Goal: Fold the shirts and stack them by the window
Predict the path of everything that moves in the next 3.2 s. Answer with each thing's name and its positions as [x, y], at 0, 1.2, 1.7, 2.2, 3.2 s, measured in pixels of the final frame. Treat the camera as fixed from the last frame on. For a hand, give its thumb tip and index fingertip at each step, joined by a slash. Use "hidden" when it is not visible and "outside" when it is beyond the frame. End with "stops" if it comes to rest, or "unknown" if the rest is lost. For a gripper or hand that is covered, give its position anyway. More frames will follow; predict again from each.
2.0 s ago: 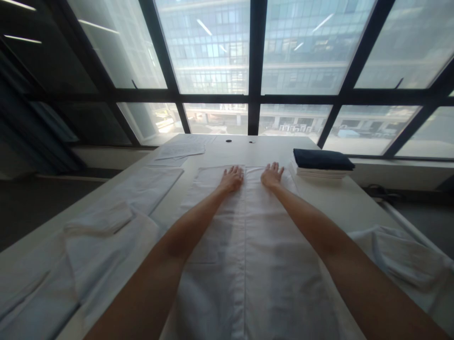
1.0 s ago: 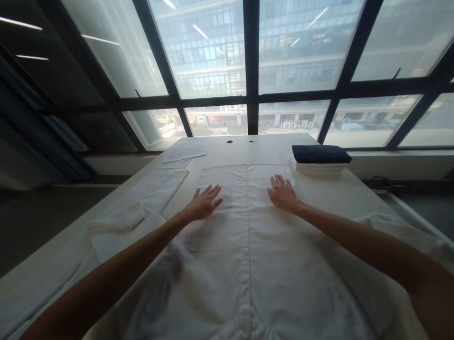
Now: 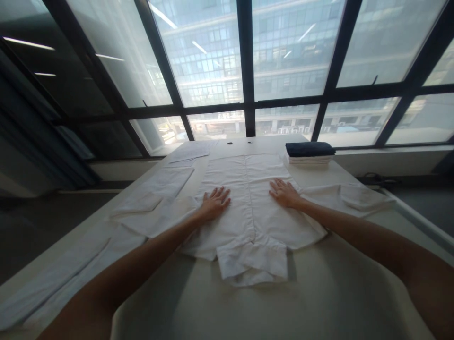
left hand: [229, 199]/[229, 190] [250, 216]/[252, 203] [250, 216]/[253, 202] unknown
right hand: [271, 191]/[271, 183] [292, 195]/[291, 185] [247, 185]/[248, 175] [282, 172]/[285, 167] [331, 188]/[332, 179]

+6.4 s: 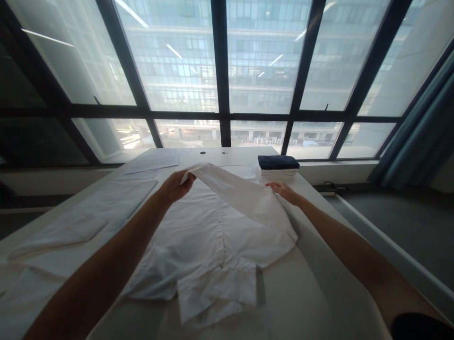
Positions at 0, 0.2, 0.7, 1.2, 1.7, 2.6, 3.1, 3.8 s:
right hand: [269, 184]/[265, 187] [266, 189]/[262, 191] [264, 191]/[261, 194] [263, 196]/[260, 195] [262, 198]/[261, 196] [278, 187]/[274, 186] [263, 196]/[259, 193] [264, 196]/[262, 191]

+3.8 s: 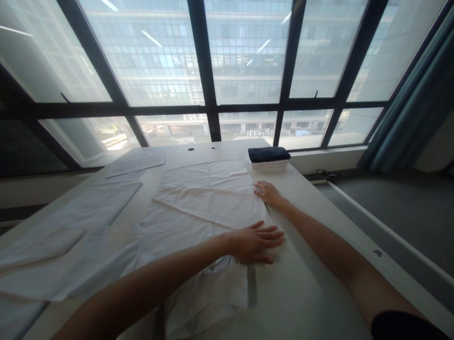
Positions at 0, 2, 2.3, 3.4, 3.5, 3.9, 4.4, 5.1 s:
left hand: [274, 265]/[288, 241] [175, 180]/[173, 181] [205, 188]/[207, 181] [210, 192]/[212, 184] [210, 192]/[212, 184] [237, 207]/[241, 195] [190, 192]/[190, 184] unknown
right hand: [255, 190]/[253, 185] [257, 191]/[255, 186] [248, 195]/[243, 189] [238, 209]/[242, 196] [248, 204]/[252, 192] [257, 202]/[260, 191] [258, 202]/[260, 192] [262, 251]/[247, 233]

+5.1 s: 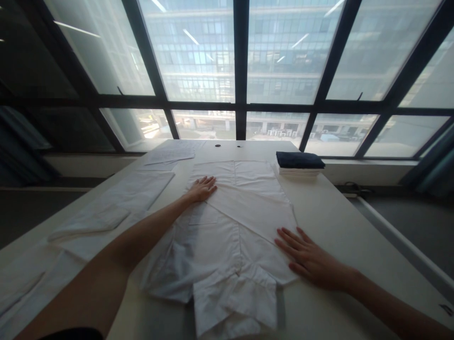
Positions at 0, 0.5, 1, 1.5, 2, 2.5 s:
right hand: [290, 266]/[275, 243] [243, 217]/[238, 204] [239, 219]/[234, 206] [241, 218]/[235, 207] [241, 218]/[235, 207] [219, 208]/[216, 206]

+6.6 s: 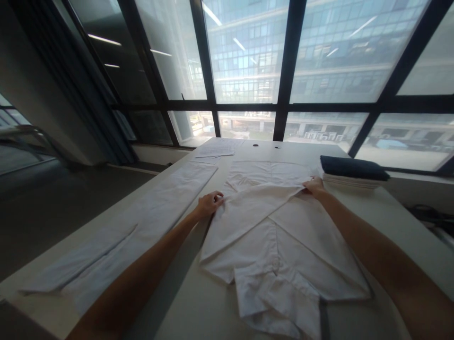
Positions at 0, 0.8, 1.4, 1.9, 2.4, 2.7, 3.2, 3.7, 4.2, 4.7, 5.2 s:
left hand: [222, 200]/[222, 197] [226, 241]/[219, 246] [224, 192]/[226, 189] [225, 195]/[225, 195] [235, 214]/[240, 205] [231, 236]/[238, 219] [239, 214]/[240, 202] [241, 213]/[244, 201] [231, 213]/[232, 200] [218, 215]/[215, 202] [235, 236]/[243, 221]
right hand: [301, 183]/[306, 176] [304, 182]/[310, 174] [279, 179]/[280, 175] [301, 178]/[304, 180] [290, 179]/[290, 176] [276, 188]/[278, 181] [260, 190]/[261, 180] [281, 188]/[281, 179] [289, 186]/[289, 178] [291, 186]/[291, 177] [271, 220]/[264, 208]

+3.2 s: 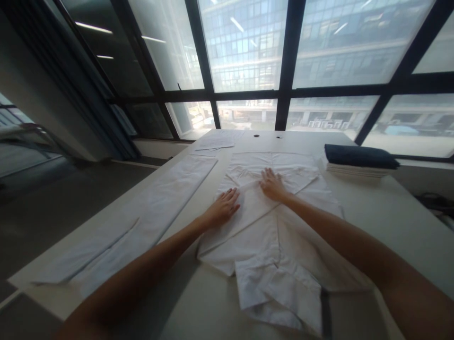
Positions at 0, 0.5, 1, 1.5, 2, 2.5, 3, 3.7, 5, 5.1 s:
white long-sleeved shirt: [275, 212] [275, 212] [275, 212] [275, 212] [275, 212] [275, 212] [275, 210] [273, 206] [273, 201] [273, 201]
left hand: [239, 208]/[240, 195] [241, 207]/[244, 195] [231, 207]/[232, 194] [218, 210]/[215, 196] [235, 230]/[242, 215] [240, 292]/[264, 267] [252, 266]/[255, 268] [247, 245]/[249, 235] [275, 270]/[286, 237] [275, 270]/[286, 236]
right hand: [261, 183]/[261, 173] [282, 180]/[282, 172] [291, 178]/[291, 170] [292, 178]/[293, 169] [271, 214]/[264, 201] [324, 286]/[294, 265] [310, 277]/[310, 287] [304, 250]/[297, 235] [280, 261]/[277, 236] [280, 257]/[276, 235]

